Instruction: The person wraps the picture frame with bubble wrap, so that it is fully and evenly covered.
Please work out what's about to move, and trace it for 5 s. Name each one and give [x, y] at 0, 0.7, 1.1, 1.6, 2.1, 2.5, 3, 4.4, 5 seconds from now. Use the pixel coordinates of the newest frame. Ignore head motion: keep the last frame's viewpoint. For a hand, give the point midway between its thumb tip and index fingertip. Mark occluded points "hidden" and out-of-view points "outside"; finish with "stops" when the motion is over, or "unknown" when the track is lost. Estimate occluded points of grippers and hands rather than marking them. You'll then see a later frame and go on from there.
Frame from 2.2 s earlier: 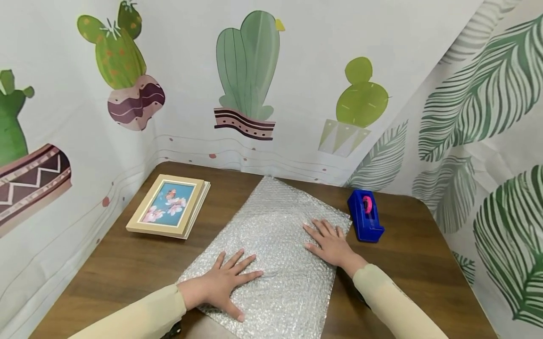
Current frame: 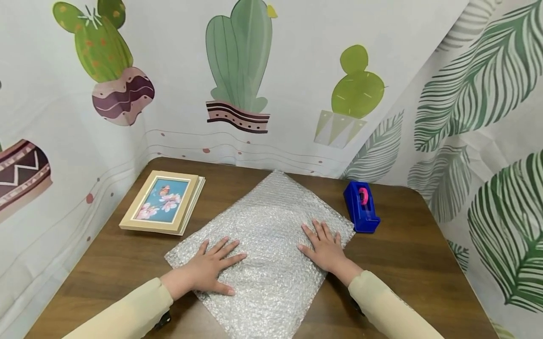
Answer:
left hand: [242, 274] [238, 273] [236, 273] [238, 270] [222, 239] [178, 206] [153, 205] [125, 200] [126, 206]
right hand: [303, 237] [304, 241] [303, 241] [303, 241] [299, 230] [273, 215] [244, 214] [197, 212] [182, 219]

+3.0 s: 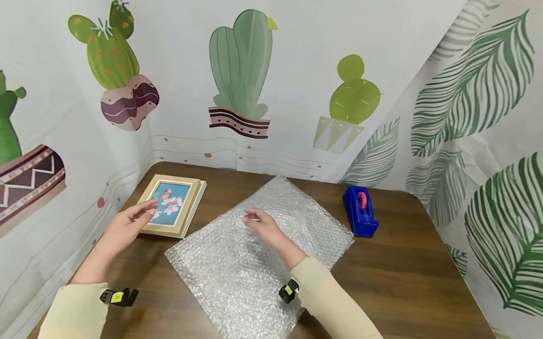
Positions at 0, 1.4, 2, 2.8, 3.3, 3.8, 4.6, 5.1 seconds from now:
wooden frame with blue flower picture: [164, 203] [164, 203] [163, 204] [163, 203] [164, 202] [168, 201] [181, 200] [197, 203]
left hand: [155, 207] [128, 203] [129, 208] [130, 212] [132, 211] [136, 210] [148, 213] [165, 219]
right hand: [244, 216] [198, 214] [184, 221] [181, 223] [184, 223] [188, 219] [205, 221] [225, 227]

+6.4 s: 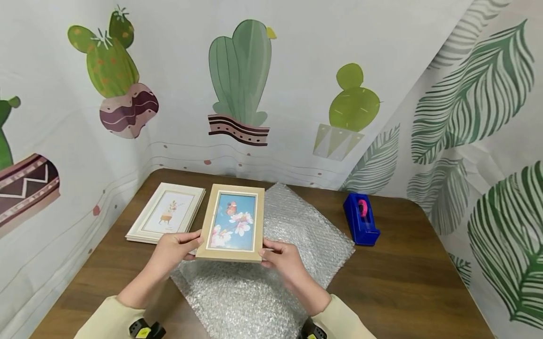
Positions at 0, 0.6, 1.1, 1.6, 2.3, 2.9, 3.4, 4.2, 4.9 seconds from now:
wooden frame with blue flower picture: [232, 221] [245, 232] [254, 235] [261, 240] [268, 243] [272, 246] stops
left hand: [203, 237] [216, 247] [226, 252] [233, 257] [240, 262] stops
right hand: [262, 246] [273, 256] [282, 262] [288, 266] [293, 271] [298, 273] [298, 275] stops

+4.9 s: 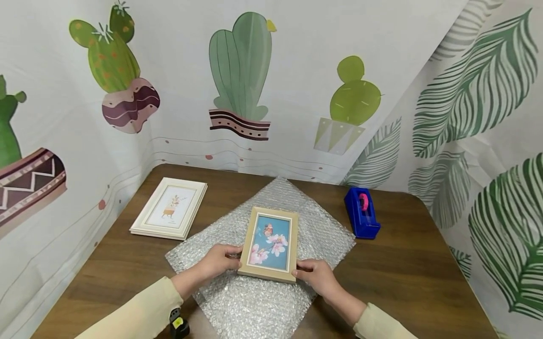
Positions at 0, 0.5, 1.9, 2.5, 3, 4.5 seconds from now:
left hand: [244, 259] [243, 259] [245, 255] [245, 255] [245, 255] [249, 247]
right hand: [295, 269] [292, 270] [266, 310] [263, 332] [273, 333] [280, 267]

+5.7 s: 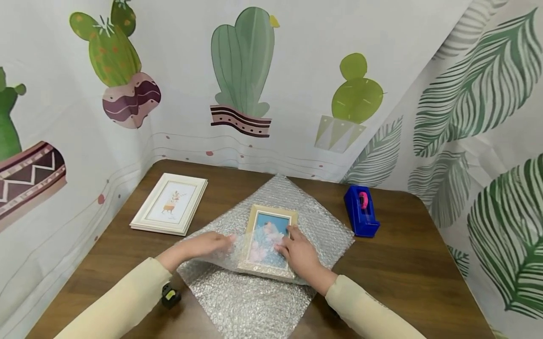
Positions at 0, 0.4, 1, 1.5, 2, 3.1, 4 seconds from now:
left hand: [234, 251] [228, 247] [273, 270] [275, 274] [275, 275] unknown
right hand: [282, 252] [284, 249] [284, 246] [286, 240] [286, 240] [306, 199] [296, 189]

